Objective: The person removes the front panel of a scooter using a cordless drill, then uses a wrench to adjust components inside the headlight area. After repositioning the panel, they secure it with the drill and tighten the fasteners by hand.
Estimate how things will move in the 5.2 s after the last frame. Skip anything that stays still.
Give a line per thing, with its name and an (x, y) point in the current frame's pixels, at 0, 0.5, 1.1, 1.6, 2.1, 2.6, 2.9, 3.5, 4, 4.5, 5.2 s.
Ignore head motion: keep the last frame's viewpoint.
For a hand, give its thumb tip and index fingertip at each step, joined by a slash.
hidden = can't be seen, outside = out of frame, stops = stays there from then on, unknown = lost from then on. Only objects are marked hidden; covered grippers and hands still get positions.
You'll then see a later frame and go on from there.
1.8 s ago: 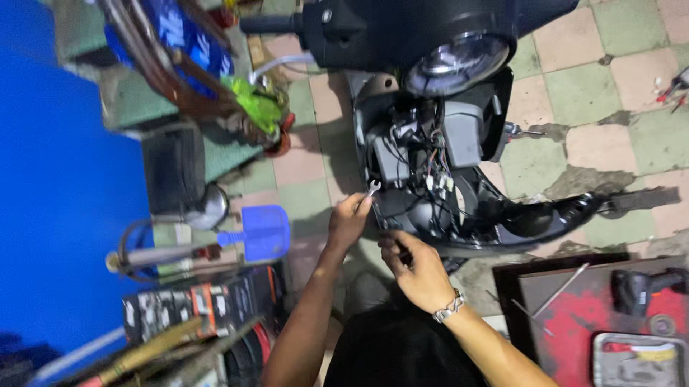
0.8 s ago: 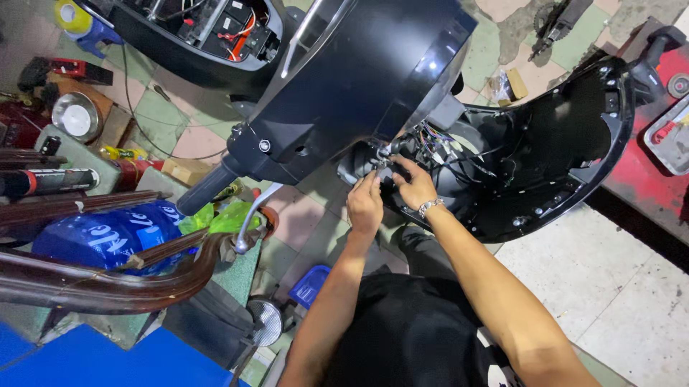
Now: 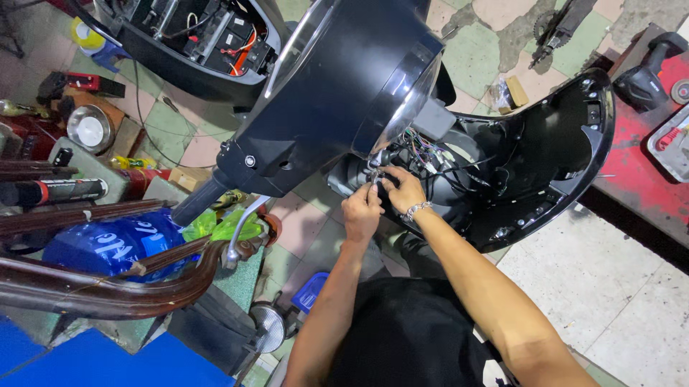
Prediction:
small silver wrench: (372, 182) (372, 182) (368, 183) (365, 184) (368, 181) (368, 184) (374, 196) (356, 202) (352, 210) (367, 196) (358, 197)
left hand: (376, 186)/(377, 182) (375, 180)/(377, 182) (384, 175)/(384, 183) (375, 177)/(372, 178) (381, 170)/(375, 177) (381, 176)/(378, 176) (376, 186)/(376, 181) (370, 202)/(370, 195) (364, 207)/(366, 199) (372, 188)/(371, 186) (365, 190)/(364, 190)
right hand: (383, 181)/(381, 169) (380, 176)/(380, 169) (381, 179)/(379, 172) (380, 178)/(380, 172) (382, 177)/(386, 172) (385, 179)/(388, 170) (387, 178)/(385, 170) (376, 175)/(374, 182) (374, 182)/(372, 186) (383, 182)/(376, 181) (376, 189)/(371, 188)

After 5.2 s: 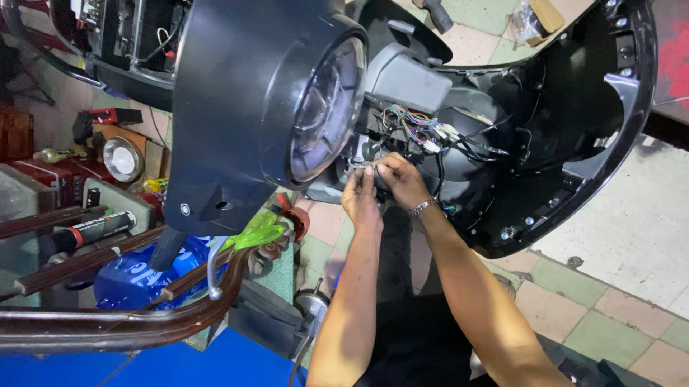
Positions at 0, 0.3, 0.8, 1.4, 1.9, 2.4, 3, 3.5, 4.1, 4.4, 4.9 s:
small silver wrench: (362, 181) (363, 187) (364, 186) (365, 184) (378, 186) (367, 185) (373, 185) (372, 191) (368, 183) (370, 179) (509, 285)
left hand: (368, 171)/(368, 171) (365, 193)/(371, 189) (361, 183)/(372, 193) (366, 178)/(371, 189) (377, 197)/(371, 191) (364, 189)/(371, 193) (381, 190)/(371, 182) (372, 206)/(368, 192) (370, 187)/(370, 182) (370, 186)/(370, 181) (492, 292)/(486, 271)
right hand: (379, 168)/(374, 167) (375, 169)/(371, 170) (375, 168)/(375, 170) (374, 169)/(373, 171) (376, 169)/(374, 170) (377, 167)/(374, 169) (377, 168)/(376, 167) (379, 169)/(377, 167) (381, 165)/(380, 169) (382, 165)/(380, 166) (560, 288)/(526, 273)

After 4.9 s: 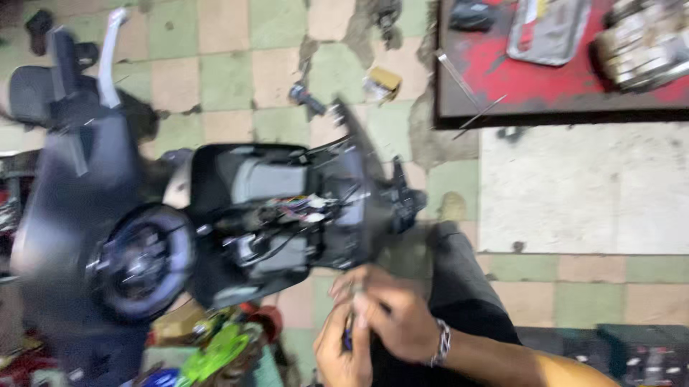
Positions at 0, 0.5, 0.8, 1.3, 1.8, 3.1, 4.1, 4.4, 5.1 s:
small silver wrench: (354, 306) (545, 87) outside outside outside outside outside (284, 56) hidden
silver combination wrench: hidden hidden hidden hidden hidden hidden outside (411, 37) (432, 214)
left hand: (360, 316)/(354, 301) (551, 123)/(535, 121) outside outside outside unknown
right hand: (359, 297)/(346, 294) (533, 108)/(511, 118) outside/(524, 14) outside outside outside outside (270, 47)/(290, 52) (296, 228)/(297, 233)

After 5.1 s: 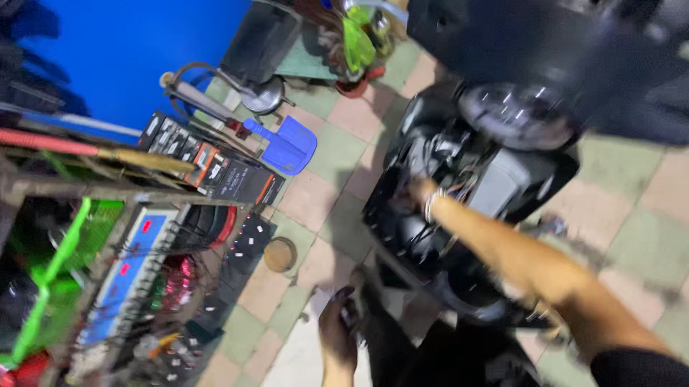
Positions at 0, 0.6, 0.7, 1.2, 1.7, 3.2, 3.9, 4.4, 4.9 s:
silver combination wrench: (347, 316) (315, 206) (322, 194) (383, 178) (402, 182) hidden (387, 156) (395, 179) (391, 179)
left hand: (344, 294)/(355, 287) (322, 189)/(331, 190) (333, 176)/(341, 179) (382, 177)/(387, 178) (402, 175)/(409, 174) (439, 212)/(439, 207) (396, 159)/(389, 166) (410, 178)/(406, 177) (412, 182)/(415, 180)
right hand: (403, 185)/(399, 181) (398, 157)/(387, 160) (400, 160)/(390, 162) (420, 205)/(425, 210) (413, 190)/(416, 189) (407, 184)/(421, 185) (410, 178)/(410, 178) (420, 179)/(407, 178) (411, 189)/(414, 186)

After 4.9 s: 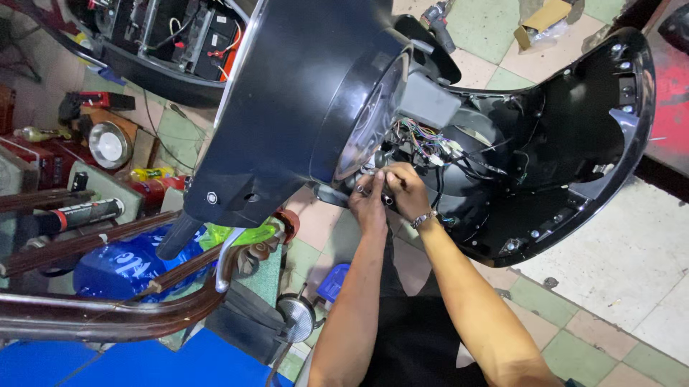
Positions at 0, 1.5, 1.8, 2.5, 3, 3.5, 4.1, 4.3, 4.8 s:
silver combination wrench: (377, 197) (381, 189) (377, 188) (377, 192) (316, 253) (227, 209) (234, 146) (255, 137) (308, 91)
left hand: (380, 173)/(378, 170) (388, 173)/(386, 177) (382, 177)/(381, 180) (380, 176)/(379, 177) (314, 216)/(324, 215) (260, 209)/(268, 207) (268, 162)/(267, 171) (283, 165)/(280, 168) (324, 152)/(325, 147)
right hand: (389, 175)/(385, 170) (406, 178)/(403, 164) (393, 181)/(390, 171) (387, 183)/(386, 173) (329, 248)/(336, 224) (300, 228)/(301, 225) (279, 192)/(277, 187) (280, 186)/(282, 184) (348, 132)/(355, 136)

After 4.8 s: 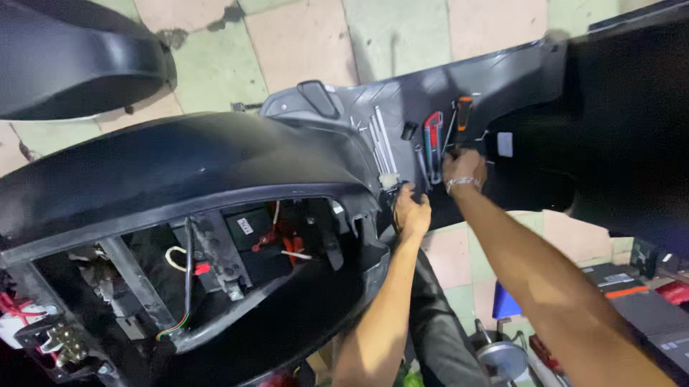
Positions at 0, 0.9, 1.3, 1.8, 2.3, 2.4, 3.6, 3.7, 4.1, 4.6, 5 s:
thin metal rod tool: (449, 130) (354, 231) (216, 304) (214, 275) (200, 268) (202, 266) (234, 244) (233, 244) (224, 268) (266, 313) (280, 317)
left hand: (424, 195)/(416, 187) (262, 292)/(291, 272) (147, 304)/(173, 302) (159, 289)/(168, 286) (151, 282)/(154, 298) (155, 280)/(158, 294) (203, 256)/(206, 248) (193, 252)/(198, 252) (168, 284)/(168, 316) (194, 306)/(212, 302) (254, 328)/(276, 326)
right hand: (445, 152)/(454, 149) (314, 267)/(311, 264) (168, 357)/(179, 340) (176, 282)/(182, 298) (173, 275)/(174, 295) (172, 271)/(173, 292) (196, 263)/(223, 274) (196, 260)/(225, 271) (215, 281)/(211, 300) (236, 303)/(233, 311) (276, 327)/(272, 322)

